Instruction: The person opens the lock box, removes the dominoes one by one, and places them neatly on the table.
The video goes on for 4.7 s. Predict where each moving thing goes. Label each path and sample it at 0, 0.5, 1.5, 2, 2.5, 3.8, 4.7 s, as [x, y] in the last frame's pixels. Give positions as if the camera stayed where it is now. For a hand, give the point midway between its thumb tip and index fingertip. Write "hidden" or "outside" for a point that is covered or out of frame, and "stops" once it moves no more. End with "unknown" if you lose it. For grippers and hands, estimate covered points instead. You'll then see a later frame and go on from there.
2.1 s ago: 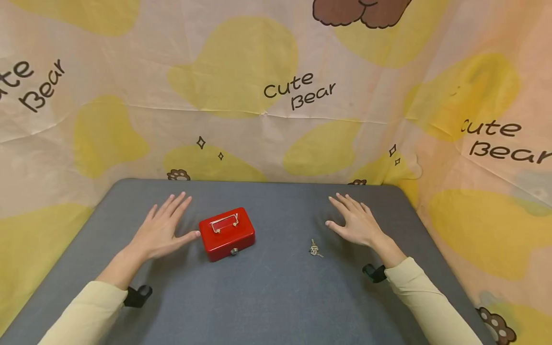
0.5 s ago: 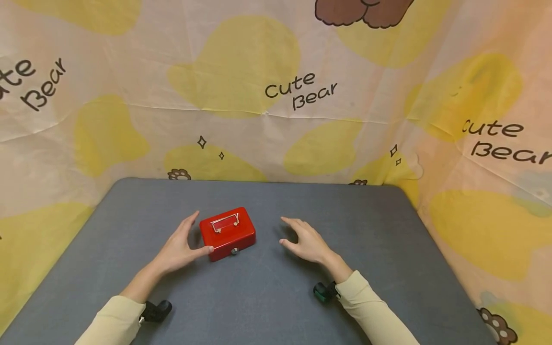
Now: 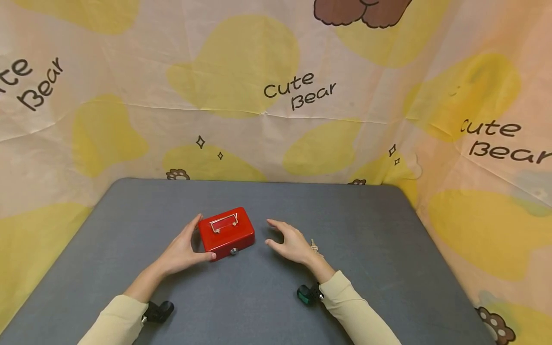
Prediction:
red lock box: [227, 234] [227, 234] [228, 233] [237, 232] [250, 229] [270, 227] [270, 225]
left hand: [205, 234] [205, 236] [208, 237] [216, 234] [228, 230] [248, 225] [250, 225]
right hand: [264, 232] [250, 233] [247, 230] [255, 230] [267, 229] [286, 228] [286, 226]

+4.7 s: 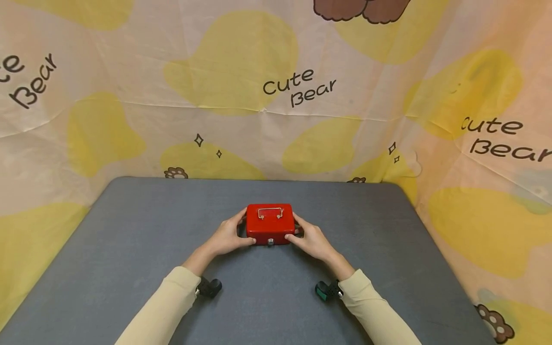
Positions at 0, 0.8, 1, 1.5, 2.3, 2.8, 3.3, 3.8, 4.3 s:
red lock box: [270, 224] [270, 221] [270, 221] [269, 221] [264, 221] [261, 220] [259, 220] stops
right hand: [285, 225] [285, 220] [285, 220] [284, 218] [281, 216] [278, 214] [276, 213] stops

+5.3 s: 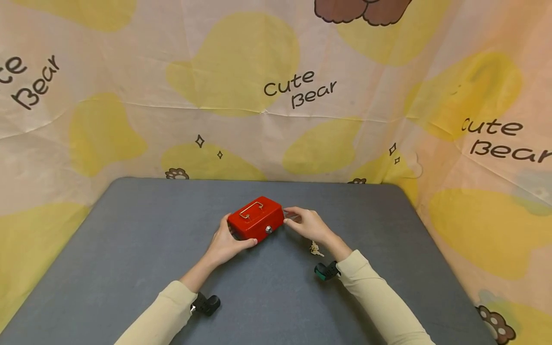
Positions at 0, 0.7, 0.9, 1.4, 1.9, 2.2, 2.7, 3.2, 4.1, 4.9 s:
small silver keys on a ring: [315, 248] [315, 248] [315, 248] [315, 248] [313, 249] [311, 249] [313, 246] [312, 245] [308, 241] [303, 236]
right hand: [281, 216] [301, 224] [306, 230] [310, 242] [311, 246] [310, 248] [311, 249] [311, 248] [306, 240] [301, 237]

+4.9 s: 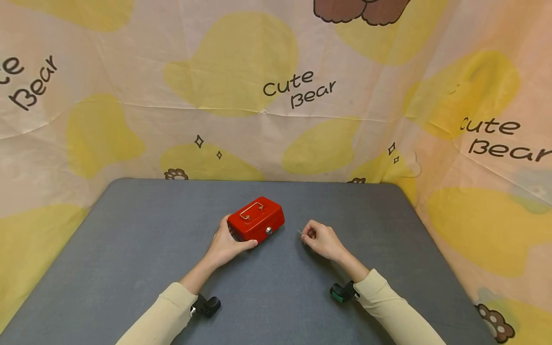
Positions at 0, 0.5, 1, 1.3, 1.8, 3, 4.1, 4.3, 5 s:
small silver keys on a ring: [303, 236] [295, 232] [289, 232] [283, 232] [276, 232] stops
right hand: [300, 237] [293, 234] [287, 234] [282, 233] [276, 234] stops

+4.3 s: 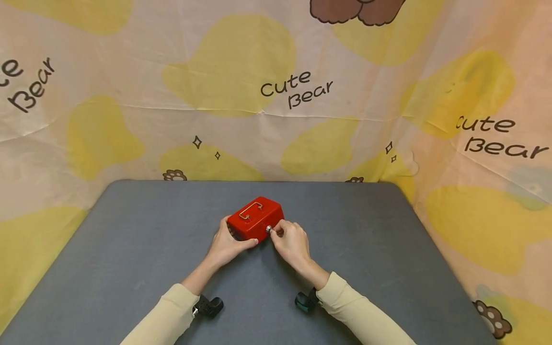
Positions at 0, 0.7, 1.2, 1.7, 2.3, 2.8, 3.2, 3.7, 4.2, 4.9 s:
right hand: [270, 234] [273, 234] [272, 234] [272, 233] [271, 235] [270, 235] [269, 235] [269, 235] [271, 233] [280, 220]

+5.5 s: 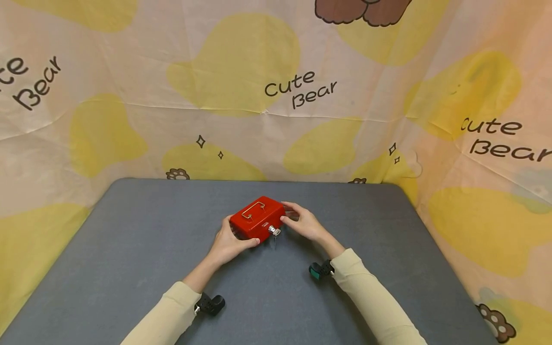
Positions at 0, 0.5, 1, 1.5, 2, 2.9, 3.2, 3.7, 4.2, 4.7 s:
red lock box: [258, 219] [258, 220] [259, 221] [262, 223] [266, 225] [272, 231] [274, 235] stops
small silver keys on a ring: [275, 234] [275, 234] [276, 235] [276, 239] [276, 240] [278, 250] [280, 257] [277, 263] stops
left hand: [244, 228] [243, 228] [243, 227] [242, 226] [246, 225] [249, 232] [252, 236] stops
right hand: [277, 211] [274, 210] [273, 213] [277, 217] [281, 219] [288, 229] [290, 235] stops

